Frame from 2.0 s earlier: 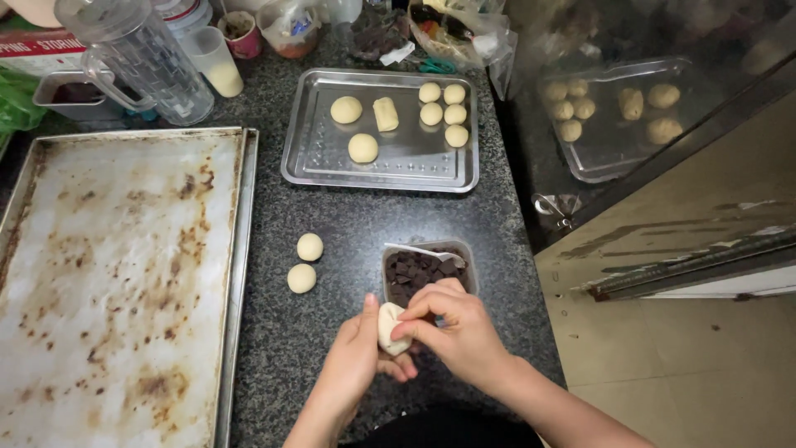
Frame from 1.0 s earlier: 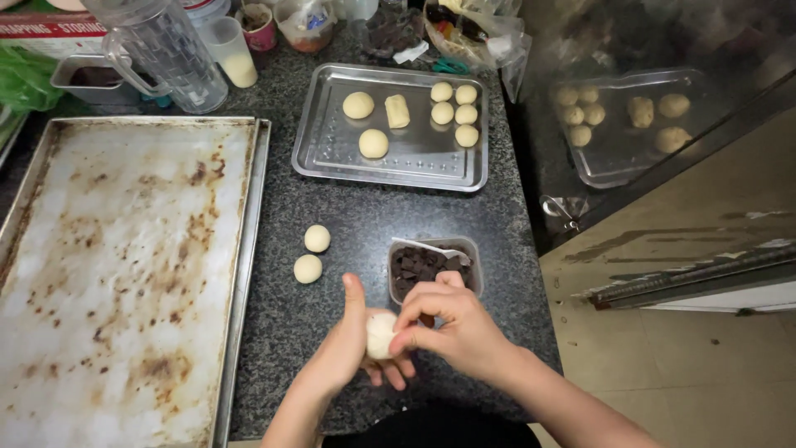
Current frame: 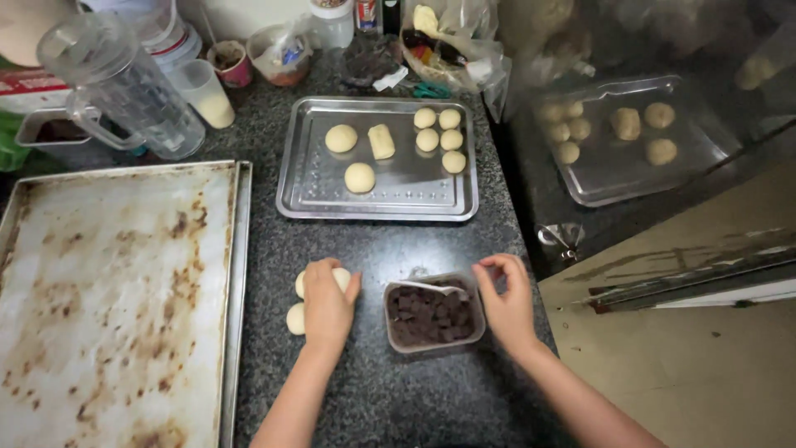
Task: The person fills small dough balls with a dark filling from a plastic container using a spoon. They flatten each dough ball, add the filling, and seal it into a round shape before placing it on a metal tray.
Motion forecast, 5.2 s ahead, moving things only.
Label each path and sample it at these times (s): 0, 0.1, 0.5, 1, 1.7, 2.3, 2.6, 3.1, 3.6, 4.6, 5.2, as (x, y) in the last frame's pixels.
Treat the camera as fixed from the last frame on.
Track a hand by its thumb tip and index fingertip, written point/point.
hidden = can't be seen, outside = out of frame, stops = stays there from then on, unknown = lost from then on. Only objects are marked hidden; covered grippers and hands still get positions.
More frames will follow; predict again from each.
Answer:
small dough ball: (454, 162) (454, 162) (454, 162) (455, 164) (354, 393) (358, 389) (360, 387) (363, 384) (367, 369) (373, 386) (374, 380)
white plastic spoon: (430, 287) (430, 287) (430, 287) (430, 287) (430, 287) (430, 287) (430, 287) (430, 287) (432, 286) (425, 341) (425, 346)
left hand: (355, 277)/(336, 265) (364, 276)/(346, 261) (371, 271)/(348, 269) (460, 175)/(461, 151) (378, 388)/(361, 387) (398, 360)/(377, 318) (398, 358)/(377, 315) (361, 395)/(354, 375) (370, 389)/(353, 363) (383, 390)/(376, 372) (377, 383)/(379, 365)
right hand: (476, 267)/(483, 265) (484, 263)/(488, 262) (475, 266)/(476, 264) (471, 265)/(475, 263) (471, 266)/(475, 265) (484, 266)/(481, 268) (498, 281)/(489, 284) (483, 313)/(479, 310) (475, 316)/(468, 298) (461, 327)/(460, 324) (437, 295)/(439, 287)

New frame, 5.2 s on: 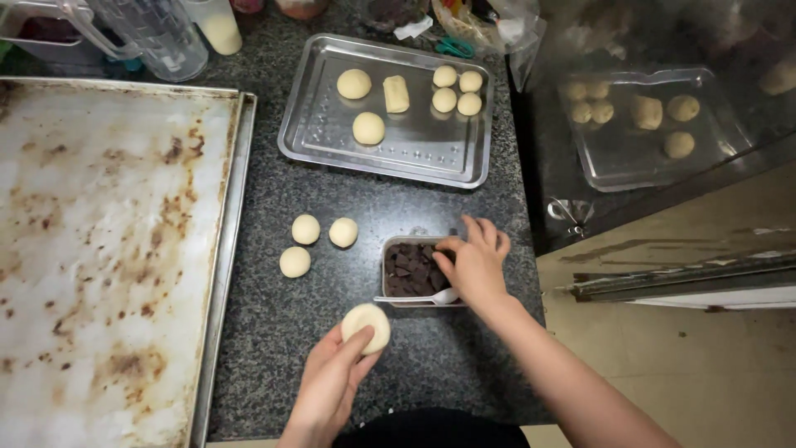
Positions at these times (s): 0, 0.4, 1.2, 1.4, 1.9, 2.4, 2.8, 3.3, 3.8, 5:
small dough ball: (366, 329) (392, 315) (389, 314) (388, 323) (387, 340) (384, 345) (394, 331) (388, 331) (389, 324) (377, 319)
dark chocolate chunk: hidden hidden (396, 314) (395, 321) (391, 339) (392, 333) (393, 328) hidden hidden hidden
left hand: (370, 331)/(372, 315) (384, 318)/(394, 299) (389, 312)/(396, 292) (389, 324)/(396, 301) (395, 338)/(396, 311) (386, 341)/(393, 312) (377, 327)/(385, 306) (375, 318)/(392, 296) (380, 324)/(392, 297) (374, 324)/(371, 294)
right hand: (436, 257)/(438, 249) (432, 262)/(436, 253) (415, 330)/(402, 311) (419, 341)/(410, 290) (405, 348)/(407, 348) (390, 379)/(390, 334) (410, 320)/(407, 320) (401, 336)/(396, 333) (402, 325)/(397, 320) (391, 324)/(388, 322)

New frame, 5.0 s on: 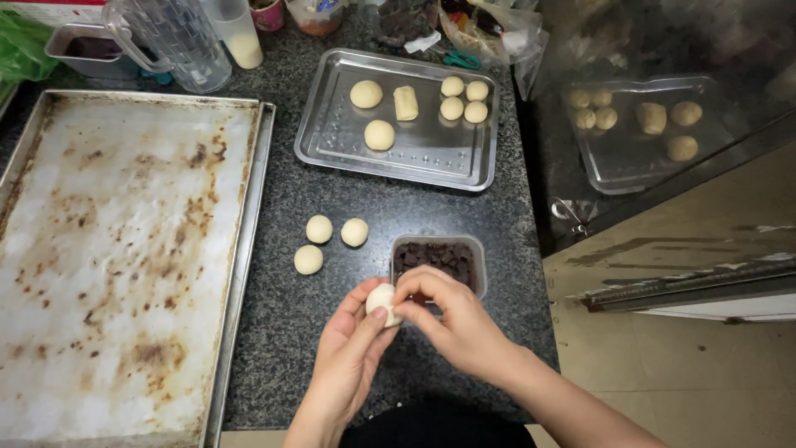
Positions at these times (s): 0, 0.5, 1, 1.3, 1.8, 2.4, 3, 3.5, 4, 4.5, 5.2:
small dough ball: (384, 305) (391, 303) (383, 307) (386, 308) (382, 310) (378, 306) (381, 303) (380, 308) (386, 301) (349, 253) (352, 264)
left hand: (381, 311)/(379, 284) (397, 311)/(392, 276) (392, 315)/(392, 285) (394, 317)/(388, 295) (364, 294)/(362, 259) (365, 301)/(375, 277) (371, 306)/(379, 283) (356, 297)/(381, 280) (402, 315)/(391, 278) (364, 267)/(349, 239) (402, 185)/(406, 172)
right hand: (396, 307)/(394, 305) (407, 299)/(402, 296) (402, 310)/(397, 265) (400, 318)/(401, 256) (392, 312)/(393, 285) (390, 324)/(384, 290) (390, 309)/(386, 297) (388, 317)/(385, 301) (397, 300)/(408, 287) (477, 223)/(478, 214) (480, 221)/(483, 214)

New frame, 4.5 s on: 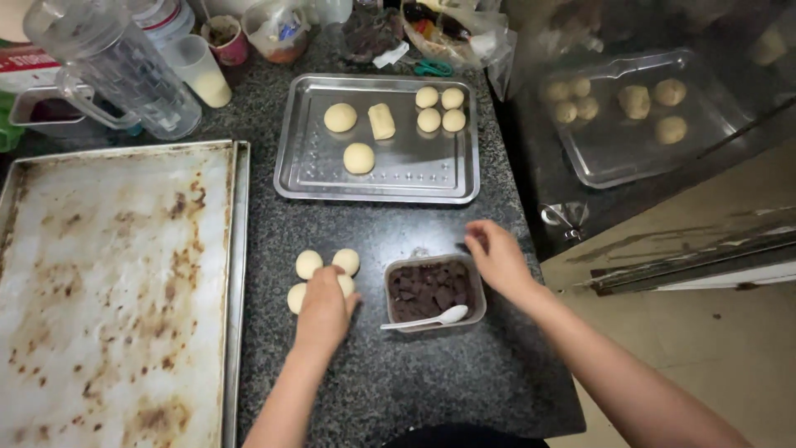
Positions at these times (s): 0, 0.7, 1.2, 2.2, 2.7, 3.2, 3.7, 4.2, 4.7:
small dough ball: (428, 119) (428, 119) (425, 127) hidden hidden (368, 382) (369, 375) (379, 383) (391, 380)
plastic container of chocolate chunks: (434, 292) (434, 292) (434, 292) (434, 293) (434, 336) (430, 341) stops
white plastic spoon: (428, 321) (428, 321) (428, 321) (427, 333) (411, 396) outside stops
left hand: (358, 297)/(339, 271) (385, 211)/(387, 197) (441, 139)/(432, 116) (400, 356)/(372, 325) (413, 362)/(373, 316) (369, 398)/(367, 375) (378, 383)/(348, 354) (386, 390)/(373, 354) (385, 377)/(390, 355)
right hand: (467, 238)/(467, 228) (470, 234)/(472, 226) (472, 233)/(474, 225) (474, 246)/(466, 240) (484, 325)/(481, 313) (475, 326)/(470, 317) (444, 315)/(436, 296) (443, 308)/(444, 298) (435, 302)/(420, 297)

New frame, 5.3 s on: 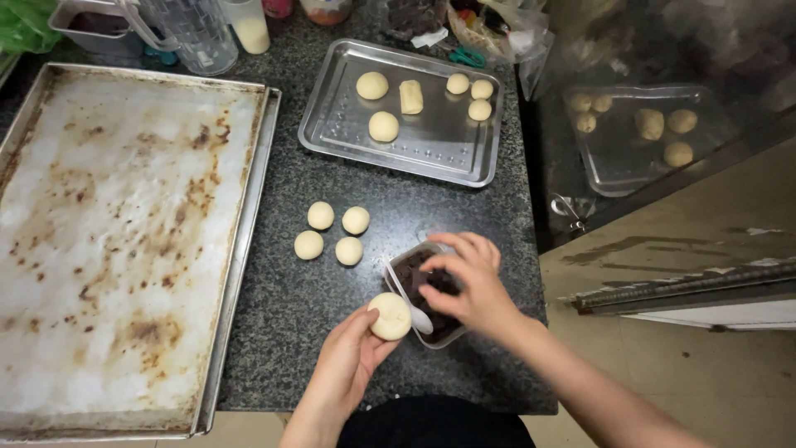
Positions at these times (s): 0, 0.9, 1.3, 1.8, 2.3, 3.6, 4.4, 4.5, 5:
small dough ball: (389, 316) (393, 321) (394, 323) (388, 322) (393, 323) (387, 324) (389, 341) (390, 347) (336, 260)
left hand: (375, 311)/(384, 298) (393, 326)/(397, 293) (399, 327)/(403, 296) (387, 338)/(382, 267) (382, 314)/(373, 282) (376, 285)/(401, 328) (369, 284)/(410, 372) (390, 290)/(420, 361) (364, 260)/(342, 242)
right hand: (422, 292)/(424, 275) (417, 332)/(405, 298) (411, 331)/(412, 308) (397, 332)/(392, 310) (400, 324)/(396, 313) (387, 328)/(396, 300) (392, 350)/(406, 332) (392, 362)/(410, 320) (414, 273)/(429, 244)

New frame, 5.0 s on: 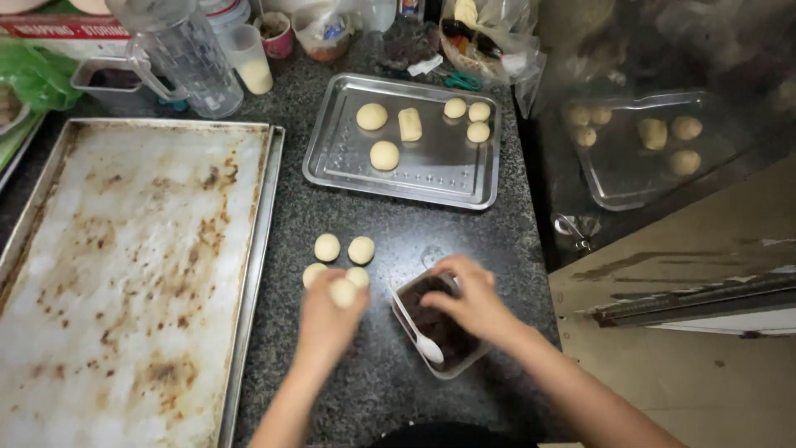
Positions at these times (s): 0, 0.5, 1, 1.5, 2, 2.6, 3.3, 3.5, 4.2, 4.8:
small dough ball: (342, 292) (295, 241) stops
small dough ball: (478, 132) (478, 132) (478, 132) (478, 135) (353, 331) (356, 347) (359, 365) (360, 369) (380, 374) (387, 349)
left hand: (369, 292)/(347, 274) (317, 234)/(294, 233) (410, 167)/(408, 156) (483, 153)/(480, 130) (369, 331)/(345, 312) (398, 343)/(373, 307) (361, 361)/(349, 337) (365, 380)/(361, 366) (390, 380)/(384, 368) (386, 348)/(395, 333)
right hand: (418, 303)/(432, 273) (467, 247)/(473, 246) (467, 243)/(475, 233) (469, 241)/(472, 233) (468, 243)/(473, 229) (483, 282)/(478, 279) (472, 340)/(467, 326) (478, 339)/(471, 326) (476, 339)/(462, 313) (464, 307)/(454, 293)

